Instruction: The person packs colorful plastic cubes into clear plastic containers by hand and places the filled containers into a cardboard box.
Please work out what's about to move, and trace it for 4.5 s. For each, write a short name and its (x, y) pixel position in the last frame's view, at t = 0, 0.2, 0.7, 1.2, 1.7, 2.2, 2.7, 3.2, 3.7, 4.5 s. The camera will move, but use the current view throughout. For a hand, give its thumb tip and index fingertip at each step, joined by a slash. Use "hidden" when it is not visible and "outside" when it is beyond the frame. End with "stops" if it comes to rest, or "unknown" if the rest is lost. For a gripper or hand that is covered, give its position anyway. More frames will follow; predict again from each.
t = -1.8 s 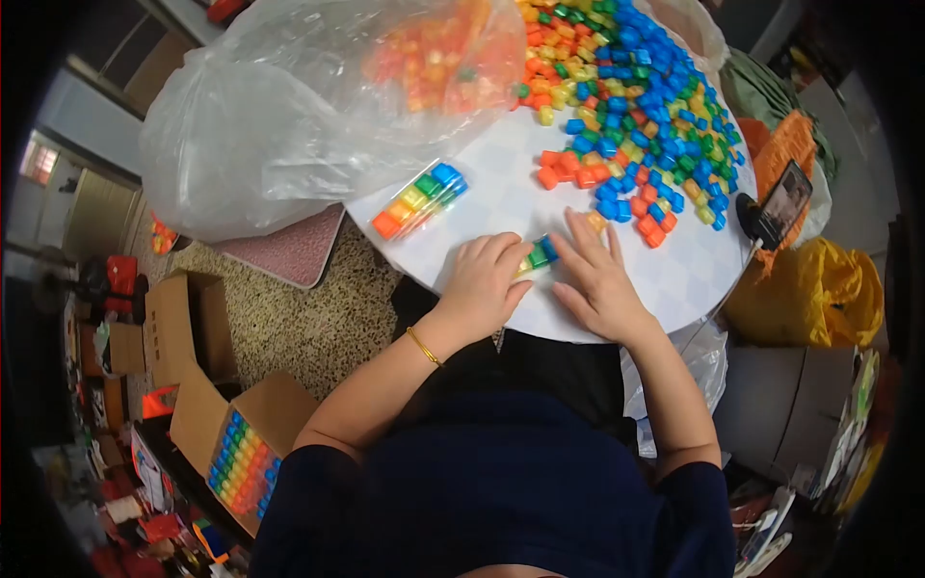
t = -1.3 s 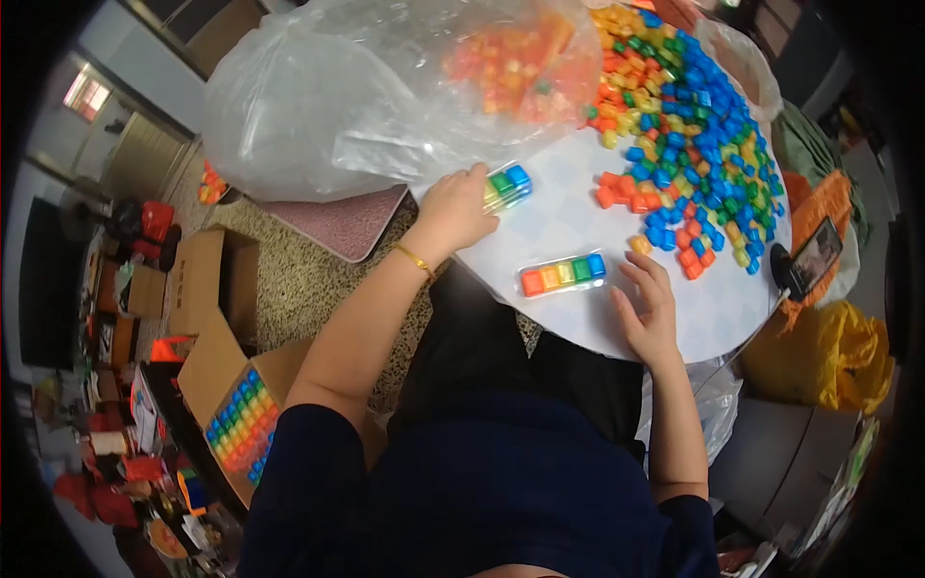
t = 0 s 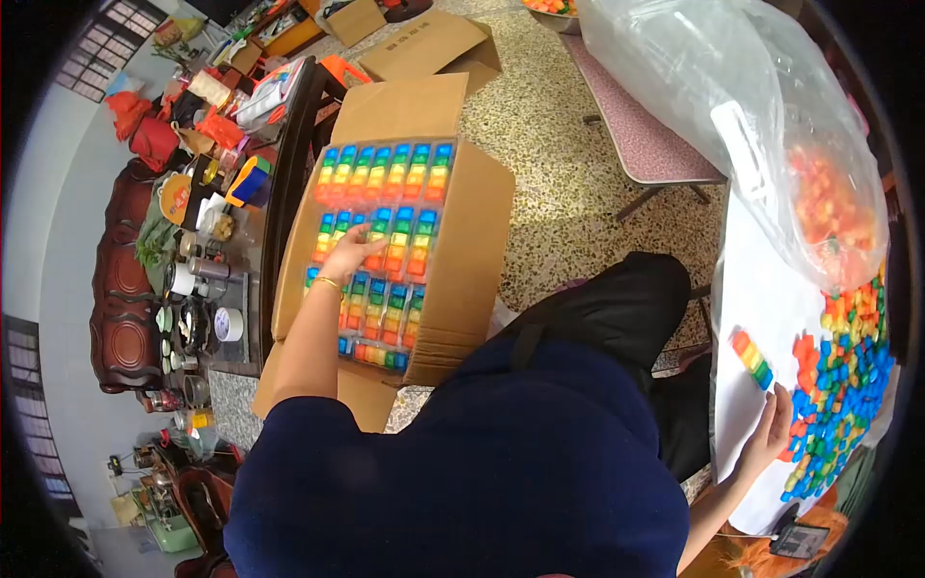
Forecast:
clear plastic cube container: hidden hidden hidden hidden hidden hidden hidden (789, 360) (766, 341) (743, 406)
left hand: (387, 243)/(371, 229) (387, 239)/(369, 229) (369, 223)/(359, 201) (717, 188)/(731, 180) (798, 185)/(807, 165) (780, 183)/(782, 164) (817, 262)/(820, 262) (778, 376)/(810, 338) (762, 351)/(779, 318) (732, 413)/(755, 399)
right hand: (774, 400)/(778, 387) (774, 400)/(778, 388) (785, 419)/(794, 409) (812, 325)/(826, 320) (823, 322)/(832, 312) (794, 385)/(814, 377) (802, 433)/(820, 431) (770, 396)/(777, 393) (795, 395)/(798, 394) (799, 375)/(798, 398)

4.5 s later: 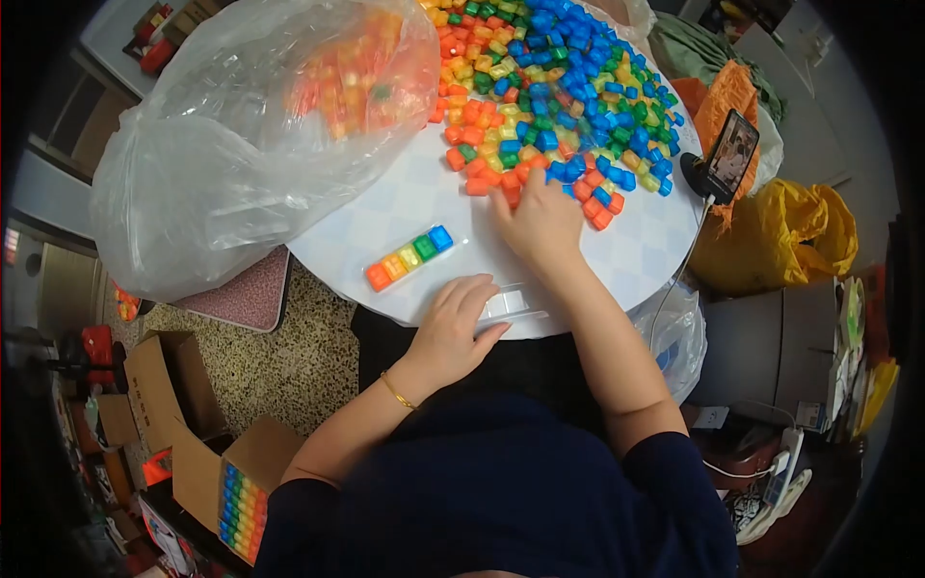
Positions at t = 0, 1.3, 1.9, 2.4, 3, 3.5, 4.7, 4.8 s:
clear plastic cube container: (499, 308) (506, 284) (519, 278) (536, 277) (542, 275) (545, 273) (365, 235) (360, 241)
green plastic cube: hidden (529, 147) (590, 241) (559, 268) (559, 268) (561, 267) hidden hidden
yellow plastic cube: hidden hidden (526, 187) (539, 276) (544, 276) hidden hidden hidden
blue plastic cube: hidden hidden hidden (604, 196) (587, 261) (587, 255) (392, 219) (390, 219)
left hand: (501, 326)/(494, 293) (517, 295)/(512, 254) (516, 199)/(516, 190) (525, 280)/(532, 264) (530, 285)/(542, 268) (549, 301)/(571, 273) (404, 242)/(379, 188) (463, 260)/(444, 204)
right hand: (500, 194)/(531, 194) (520, 161)/(532, 147) (587, 250)/(596, 235) (605, 203)/(607, 194) (591, 263)/(597, 250) (589, 269)/(595, 247) (545, 249)/(538, 233) (544, 259)/(536, 241)

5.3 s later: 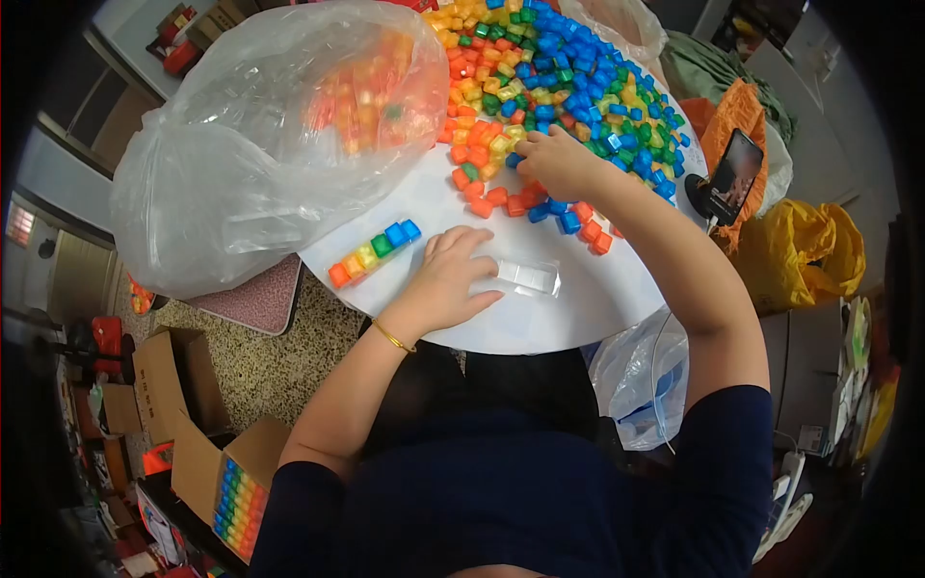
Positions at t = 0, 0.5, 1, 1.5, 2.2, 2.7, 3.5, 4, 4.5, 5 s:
clear plastic cube container: (376, 254) (376, 254) (376, 254) (376, 254) (376, 254) (376, 254) (379, 250) (182, 449) (286, 556) (286, 559)
clear plastic cube container: (367, 253) (367, 253) (367, 253) (367, 253) (367, 253) (367, 253) (370, 244) (178, 448) (284, 559) (285, 562)
clear plastic cube container: (513, 276) (498, 284) (505, 275) (499, 276) (492, 265) (450, 262) (363, 238) (173, 451) (281, 563) (282, 569)
left hand: (495, 294)/(490, 272) (499, 302)/(484, 250) (500, 302)/(501, 263) (495, 299)/(497, 245) (492, 294)/(507, 252) (452, 289)/(438, 240) (386, 273)/(370, 205) (200, 461)/(167, 438) (292, 556)/(275, 560) (279, 547)/(275, 548)
right hand: (553, 183)/(531, 180) (493, 282)/(512, 258) (566, 178)/(573, 168) (526, 184)/(547, 179) (508, 286)/(517, 245) (536, 279)/(542, 234) (529, 223)/(536, 190) (513, 248)/(513, 228) (523, 232)/(523, 217) (522, 236)/(521, 220)

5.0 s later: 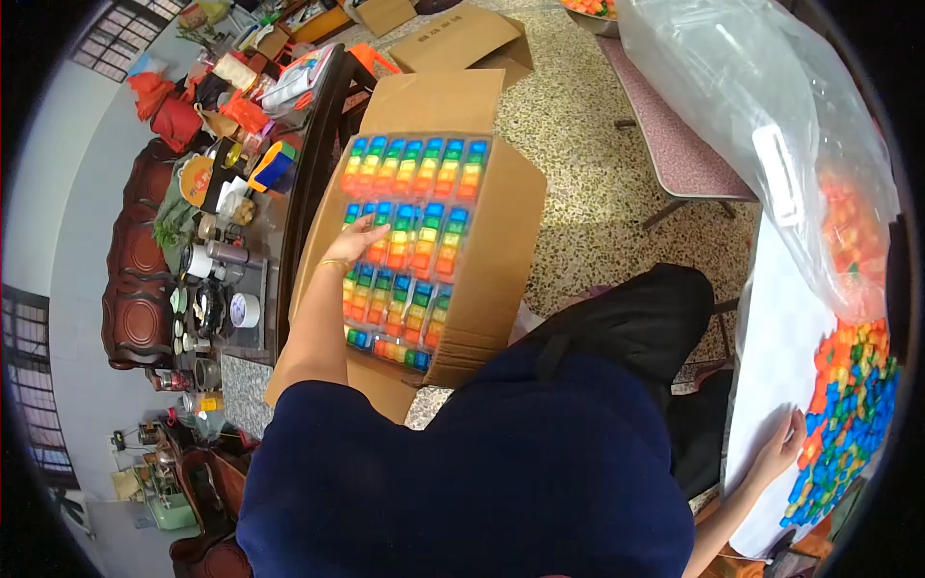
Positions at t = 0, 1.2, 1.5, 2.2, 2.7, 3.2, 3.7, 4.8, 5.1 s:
clear plastic cube container: hidden hidden hidden hidden hidden hidden hidden (826, 422) (855, 431)
clear plastic cube container: hidden hidden hidden hidden hidden hidden hidden (811, 390) (844, 401)
left hand: (387, 226)/(372, 217) (408, 218)/(392, 197) (401, 218)/(381, 200) (702, 113)/(701, 99) (855, 233)/(854, 215) (806, 154)/(807, 117) (836, 217)/(837, 178) (806, 417)/(816, 393) (771, 398)/(811, 363)

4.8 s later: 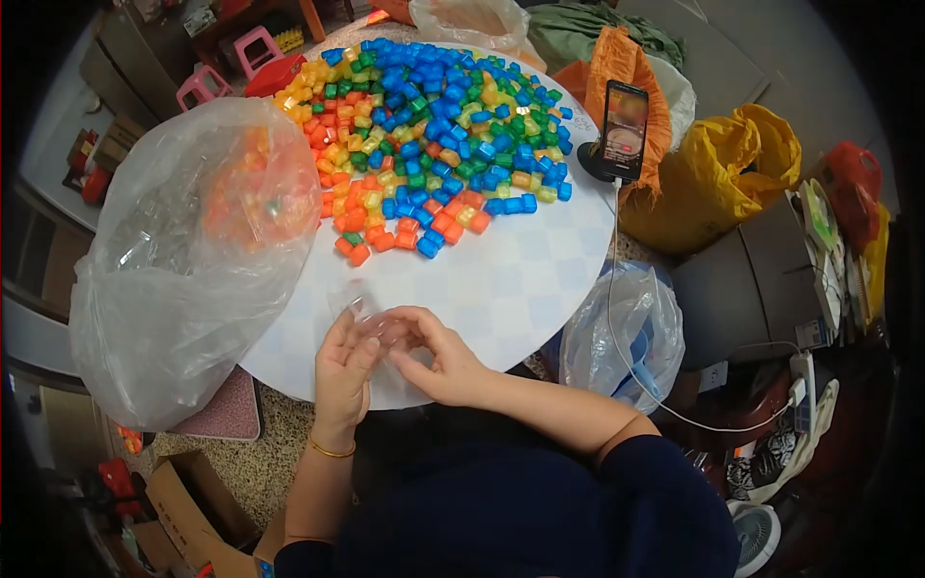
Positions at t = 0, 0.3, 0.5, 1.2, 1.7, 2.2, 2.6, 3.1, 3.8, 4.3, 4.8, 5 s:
clear plastic cube container: (373, 329) (381, 337) (385, 342) (379, 349) (405, 355) (427, 357) (428, 357) (419, 355) (407, 351) (389, 357) (416, 349) (416, 349)
clear plastic cube container: (367, 321) (375, 229) (334, 259) (319, 279) (317, 305) stops
clear plastic cube container: (361, 314) (378, 219) (348, 241) (284, 310) (300, 302) stops
green plastic cube: hidden hidden hidden hidden (370, 243) (368, 316) stops
blue plastic cube: hidden hidden hidden hidden (411, 262) (411, 262) (427, 270) (414, 272) (428, 273) stops
orange plastic cube: hidden hidden hidden hidden hidden hidden hidden hidden (361, 228) (387, 299) (472, 269) (476, 270)
left hand: (376, 342)/(364, 300) (377, 378)/(335, 321) (392, 357)/(367, 304) (295, 316)/(285, 311) (400, 389)/(385, 373) (428, 385)/(410, 355) (427, 385)/(408, 351) unknown
right hand: (392, 360)/(388, 311) (407, 272)/(401, 242) (377, 285)/(374, 248) (356, 262)/(355, 246) (419, 240)/(420, 223) (435, 253)/(432, 243) (436, 272)/(427, 257) (424, 265)/(419, 249) (373, 234)/(369, 225) (395, 286)/(400, 267) (484, 266)/(481, 253) (491, 272)/(486, 258)

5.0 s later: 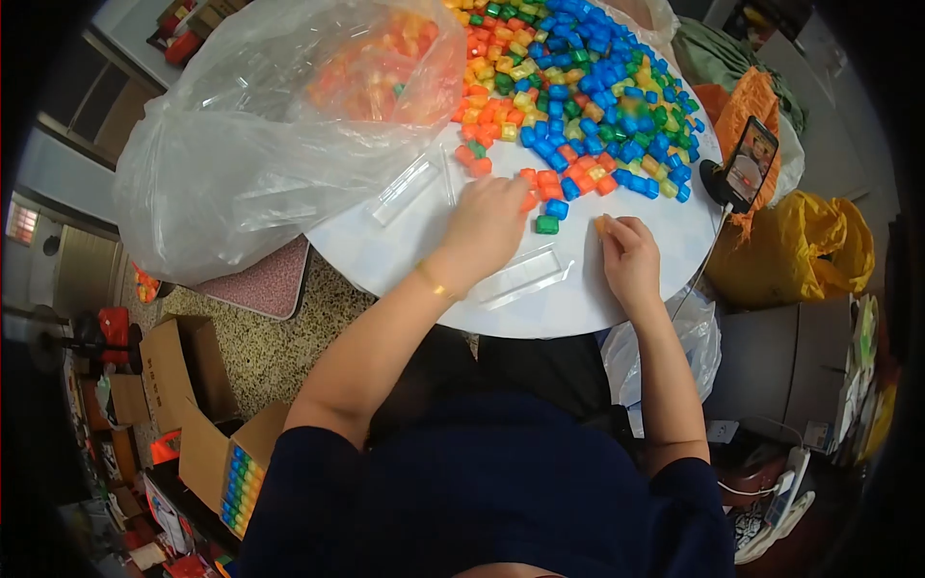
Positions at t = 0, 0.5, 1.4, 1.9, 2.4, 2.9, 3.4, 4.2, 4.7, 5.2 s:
clear plastic cube container: (519, 277) (520, 271) (501, 270) (507, 267) (514, 295) (459, 273) (407, 252) stops
clear plastic cube container: (458, 176) (458, 176) (458, 176) (458, 176) (463, 201) (516, 280) (516, 280) (509, 276) (499, 264) (515, 260)
green plastic cube: (546, 224) (546, 224) (558, 227) (515, 261) (526, 290) (467, 263) (418, 241) stops
blue plastic cube: (556, 210) (556, 210) (556, 210) (564, 214) (544, 291) hidden hidden (434, 229) stops
orange plastic cube: (603, 225) (513, 270) hidden hidden hidden hidden (392, 263) stops
red plastic cube: hidden hidden hidden hidden hidden (464, 155) (494, 227) (485, 276) hidden hidden
orange plastic cube: hidden hidden hidden hidden hidden hidden (506, 137) (502, 274) hidden hidden
yellow plastic cube: hidden hidden hidden hidden hidden hidden hidden (523, 153) (513, 233) (526, 256)
left hand: (521, 221)/(526, 197) (516, 301)/(524, 269) (494, 292)/(504, 263) (506, 287)/(522, 254) (510, 311)/(524, 283) (477, 199)/(478, 174) (501, 224)/(490, 211) (487, 297)/(485, 264) (500, 290)/(493, 253) (506, 291)/(513, 253)
right hand: (607, 235)/(607, 220) (600, 187)/(595, 168) (565, 241)/(564, 224) (566, 226)/(568, 205) (483, 190)/(493, 164) (517, 136)/(518, 128) (502, 140)/(507, 130) (515, 280)/(520, 268) (508, 236)/(516, 225) (555, 264)/(559, 239)

